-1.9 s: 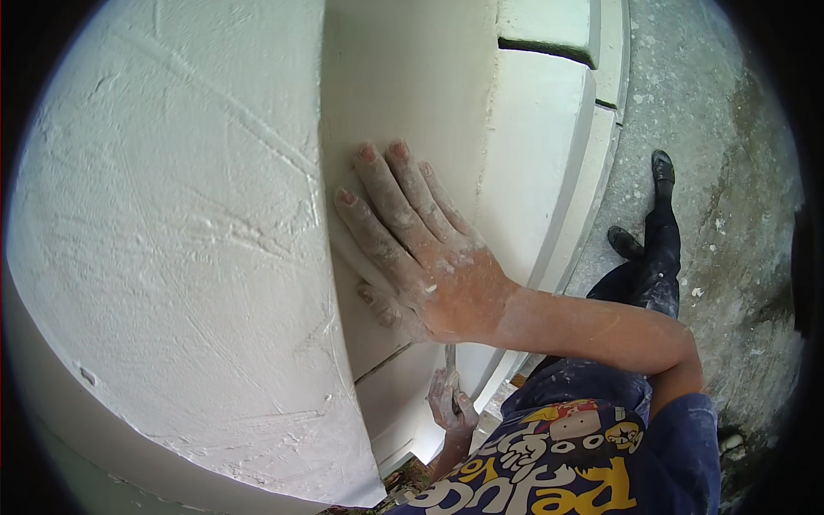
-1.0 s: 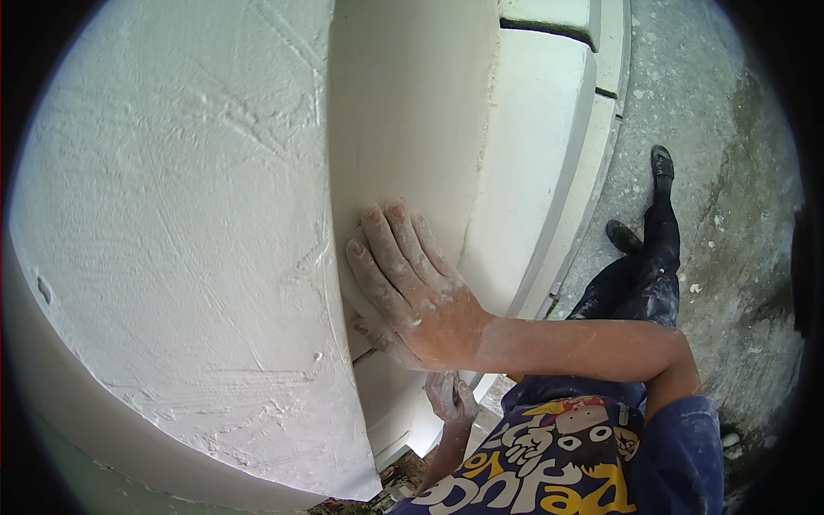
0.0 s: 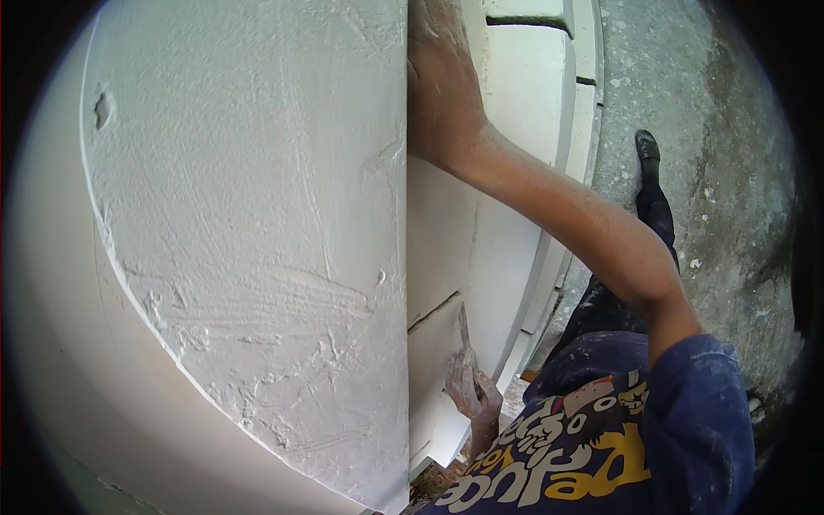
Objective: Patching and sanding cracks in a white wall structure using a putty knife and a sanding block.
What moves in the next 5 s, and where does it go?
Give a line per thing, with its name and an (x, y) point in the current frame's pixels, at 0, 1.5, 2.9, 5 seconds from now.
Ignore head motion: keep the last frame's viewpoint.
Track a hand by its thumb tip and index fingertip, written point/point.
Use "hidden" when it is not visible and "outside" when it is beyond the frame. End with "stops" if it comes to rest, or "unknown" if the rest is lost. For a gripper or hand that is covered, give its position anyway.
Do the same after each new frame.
plaster-covered putty knife: (469, 353) (465, 354) (463, 361) (470, 387)
right hand: (349, 86)/(380, 1) (373, 192)/(389, 102) (361, 279)/(329, 211) (398, 286)/(366, 247)

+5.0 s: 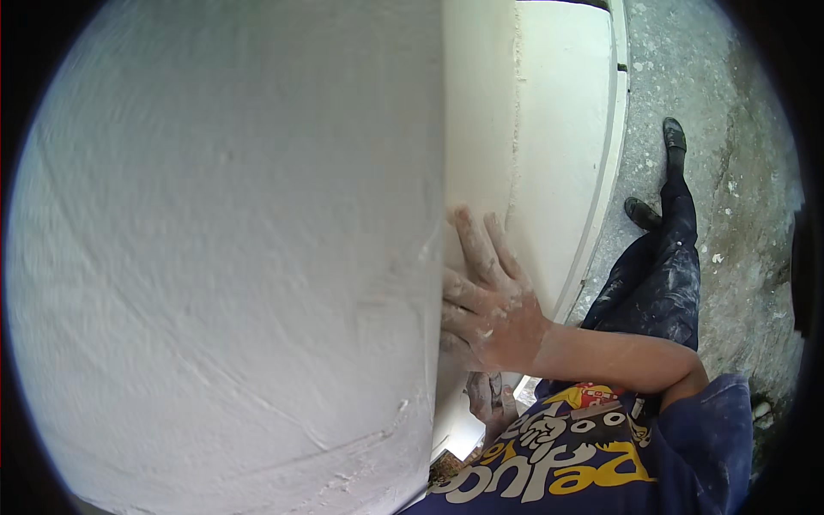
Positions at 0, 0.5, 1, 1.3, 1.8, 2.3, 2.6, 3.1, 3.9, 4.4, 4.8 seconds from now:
plaster-covered putty knife: (494, 386) (487, 365) (486, 369) (486, 363) (487, 364) (490, 357) (487, 360) stops
flat grey sanding pad: hidden (407, 112) (473, 209) (423, 111) (451, 208) (437, 71) (434, 139) (409, 41) (412, 89) (406, 116) (400, 78)
right hand: (425, 293)/(386, 248) (412, 230)/(367, 151) (435, 259)/(410, 185) (426, 207)/(399, 118) (435, 237)/(402, 178) (411, 173)/(374, 96) (433, 193)/(375, 128) (389, 152)/(338, 93) (392, 184)/(372, 142) (400, 191)/(367, 144) (393, 139)/(345, 61)

